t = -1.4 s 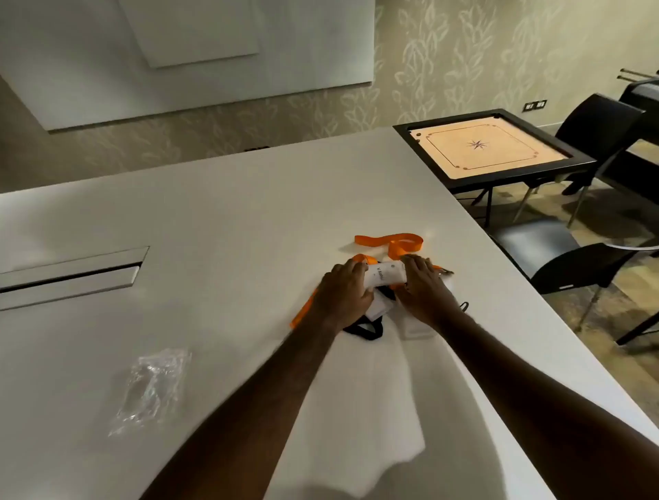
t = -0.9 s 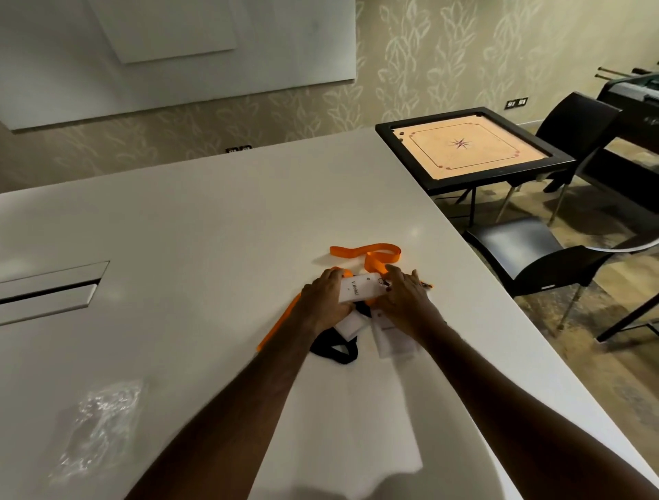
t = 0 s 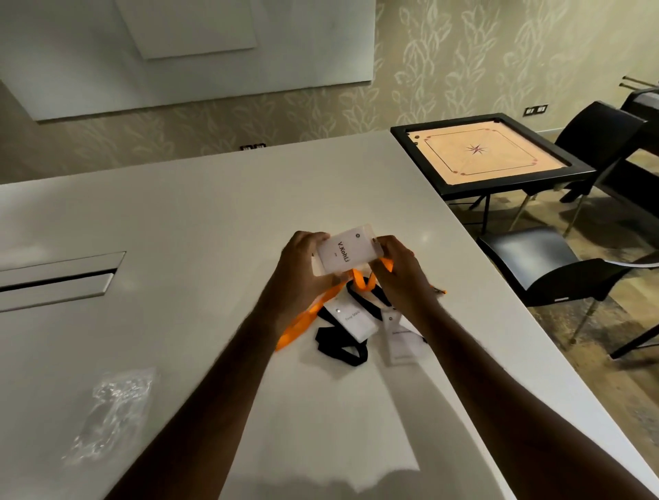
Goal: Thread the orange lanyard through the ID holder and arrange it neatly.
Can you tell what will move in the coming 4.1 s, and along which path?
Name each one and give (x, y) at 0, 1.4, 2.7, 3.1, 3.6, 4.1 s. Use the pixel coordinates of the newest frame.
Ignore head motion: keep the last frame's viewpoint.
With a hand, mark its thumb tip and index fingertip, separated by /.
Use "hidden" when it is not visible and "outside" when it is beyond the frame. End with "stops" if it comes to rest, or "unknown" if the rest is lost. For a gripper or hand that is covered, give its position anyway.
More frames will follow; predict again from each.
ID holder with orange lanyard: (346, 250) (210, 269) (256, 288) (227, 256) (196, 256) (207, 285)
left hand: (348, 275)/(326, 235) (215, 281)/(188, 263) (220, 289)/(221, 264) (198, 264)/(193, 239) (191, 255)/(182, 235) (208, 275)/(209, 256)
right hand: (373, 259)/(370, 247) (238, 308)/(230, 317) (266, 228)/(253, 226) (250, 302)/(243, 301) (212, 304)/(199, 308) (200, 242)/(193, 228)

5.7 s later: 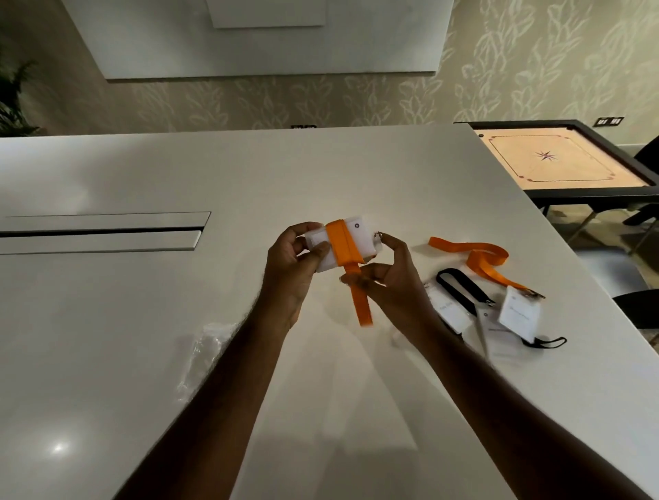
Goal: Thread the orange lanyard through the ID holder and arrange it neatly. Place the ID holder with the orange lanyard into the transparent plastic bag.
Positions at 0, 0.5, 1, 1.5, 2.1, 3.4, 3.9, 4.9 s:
ID holder with orange lanyard: (342, 243) (352, 269) (359, 286) (363, 296) (356, 291) (313, 299) (313, 310) (326, 312)
transparent plastic bag: (207, 355) (207, 355) (207, 355) (207, 355) (207, 355) (207, 355) (230, 345) (234, 344)
left hand: (325, 241)/(317, 224) (336, 257)/(337, 245) (343, 276)/(347, 259) (347, 282)/(355, 264) (340, 281)/(341, 263) (276, 307)/(272, 306) (254, 351)/(228, 335) (226, 353)/(225, 354)
right hand: (347, 276)/(373, 241) (368, 258)/(361, 245) (368, 253)/(363, 246) (365, 262)/(362, 261) (359, 257)/(362, 271) (305, 299)/(302, 291) (300, 314)/(302, 318) (317, 315)/(314, 312)

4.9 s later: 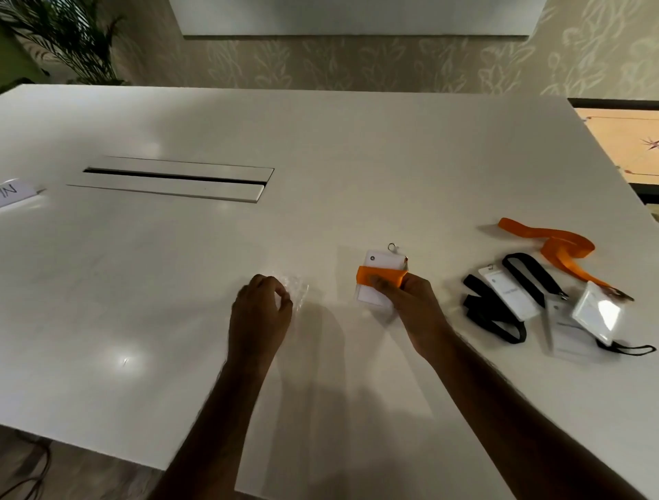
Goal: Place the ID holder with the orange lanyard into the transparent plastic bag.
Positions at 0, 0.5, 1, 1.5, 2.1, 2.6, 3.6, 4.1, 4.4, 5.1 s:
ID holder with orange lanyard: (382, 276) (428, 278) (478, 292) (479, 298) (479, 306) (464, 312) (452, 316) (458, 287) (451, 298) (457, 281)
transparent plastic bag: (292, 292) (347, 262) (408, 297) (401, 302) (396, 289) (406, 286) (398, 273) (409, 263) (408, 265) (414, 256)
left hand: (282, 300)/(282, 300) (346, 276)/(345, 276) (411, 316)/(411, 312) (388, 313)/(396, 301) (426, 311)/(418, 307) (424, 299)/(422, 304) (443, 288)/(436, 286) (442, 290)/(434, 283) (436, 280)/(431, 278) (438, 290)/(435, 288)
right hand: (373, 278)/(369, 276) (421, 276)/(415, 263) (469, 292)/(465, 289) (470, 298)/(474, 279) (475, 305)/(481, 275) (463, 311)/(464, 280) (447, 314)/(450, 265) (456, 288)/(468, 266) (447, 297)/(452, 277) (458, 279)/(465, 272)

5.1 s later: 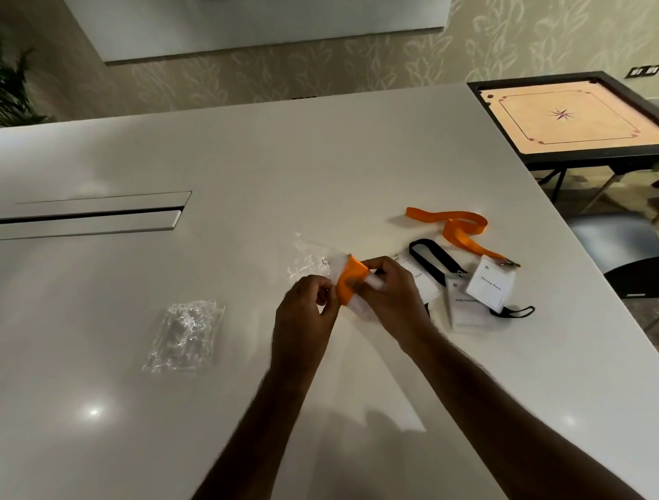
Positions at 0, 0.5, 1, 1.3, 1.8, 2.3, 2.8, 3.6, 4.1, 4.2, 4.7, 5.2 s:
ID holder with orange lanyard: (351, 278) (349, 268) (351, 267) (325, 273) (336, 270) (325, 303) (315, 315) (310, 309) (313, 310) (310, 309) (311, 308) (316, 305)
transparent plastic bag: (314, 261) (317, 250) (321, 252) (301, 279) (314, 270) (322, 304) (313, 310) (310, 311) (313, 310) (310, 309) (311, 309) (316, 305)
left hand: (332, 291)/(328, 290) (338, 290)/(331, 288) (350, 292)/(335, 275) (343, 287)/(342, 277) (355, 307)/(346, 286) (316, 284)/(328, 276) (314, 282)/(318, 277) (285, 277)/(290, 269) (293, 291)/(293, 288) (292, 290)/(290, 288) (303, 294)/(306, 285) (298, 308)/(290, 297)
right hand: (351, 277)/(358, 269) (344, 274)/(358, 268) (346, 274)/(360, 278) (340, 292)/(337, 293) (346, 279)/(346, 285) (324, 289)/(329, 288) (317, 290)/(321, 303) (337, 284)/(334, 282) (333, 283)/(330, 281) (332, 285)/(329, 283) (325, 281)/(323, 280) (322, 276)/(322, 275)

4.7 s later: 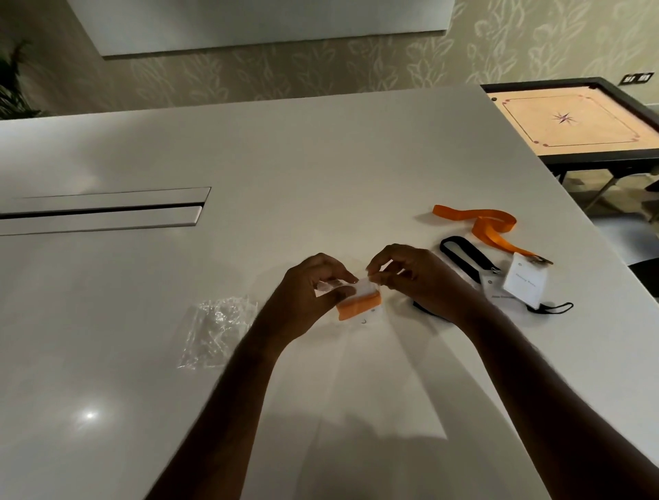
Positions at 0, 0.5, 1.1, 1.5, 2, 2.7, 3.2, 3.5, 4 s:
ID holder with orange lanyard: (359, 303) (366, 299) (358, 297) (355, 295) (348, 300) (335, 303) (352, 296) (336, 296) (217, 290)
transparent plastic bag: (359, 304) (366, 299) (358, 296) (355, 294) (348, 300) (335, 302) (352, 294) (335, 296) (218, 291)
left hand: (351, 289)/(353, 280) (347, 303)/(337, 292) (332, 291)/(320, 285) (327, 279)/(327, 273) (323, 279)/(322, 283) (313, 272)/(317, 273) (315, 266)/(319, 263) (316, 284)/(307, 271) (222, 281)/(215, 270)
right hand: (373, 276)/(371, 275) (373, 270)/(373, 270) (378, 270)/(374, 269) (380, 270)/(388, 262) (379, 271)/(401, 266) (372, 270)/(388, 264) (353, 283)/(354, 276) (336, 281)/(342, 281) (248, 281)/(254, 276)

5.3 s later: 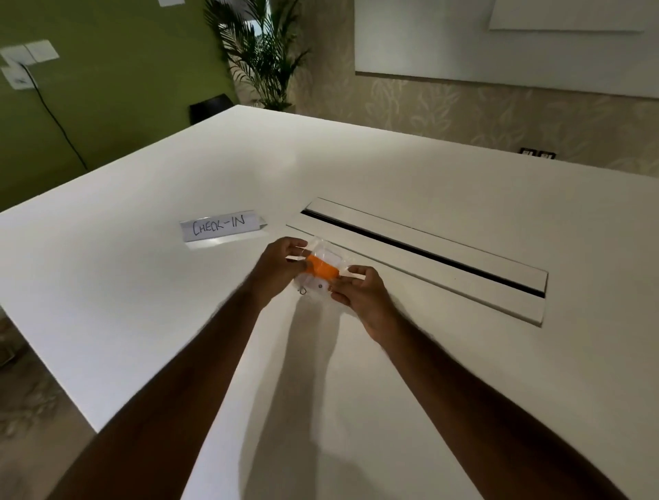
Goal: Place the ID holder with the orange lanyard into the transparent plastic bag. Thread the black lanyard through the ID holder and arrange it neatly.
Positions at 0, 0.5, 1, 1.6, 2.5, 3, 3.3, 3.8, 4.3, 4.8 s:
ID holder with orange lanyard: (321, 269) (296, 249) (296, 244) (294, 245) (296, 251) (296, 251) (296, 251) hidden hidden hidden
transparent plastic bag: (319, 270) (294, 252) (295, 246) (294, 248) (295, 252) (295, 252) (295, 252) hidden hidden hidden
left hand: (313, 265)/(305, 245) (286, 249)/(280, 232) (285, 239)/(284, 229) (275, 242)/(278, 229) (397, 306)/(388, 275) (626, 401)/(605, 343) outside outside outside outside
right hand: (326, 281)/(345, 270) (296, 270)/(303, 258) (288, 274)/(301, 248) (297, 274)/(319, 250) (484, 324)/(504, 290) outside outside outside outside outside

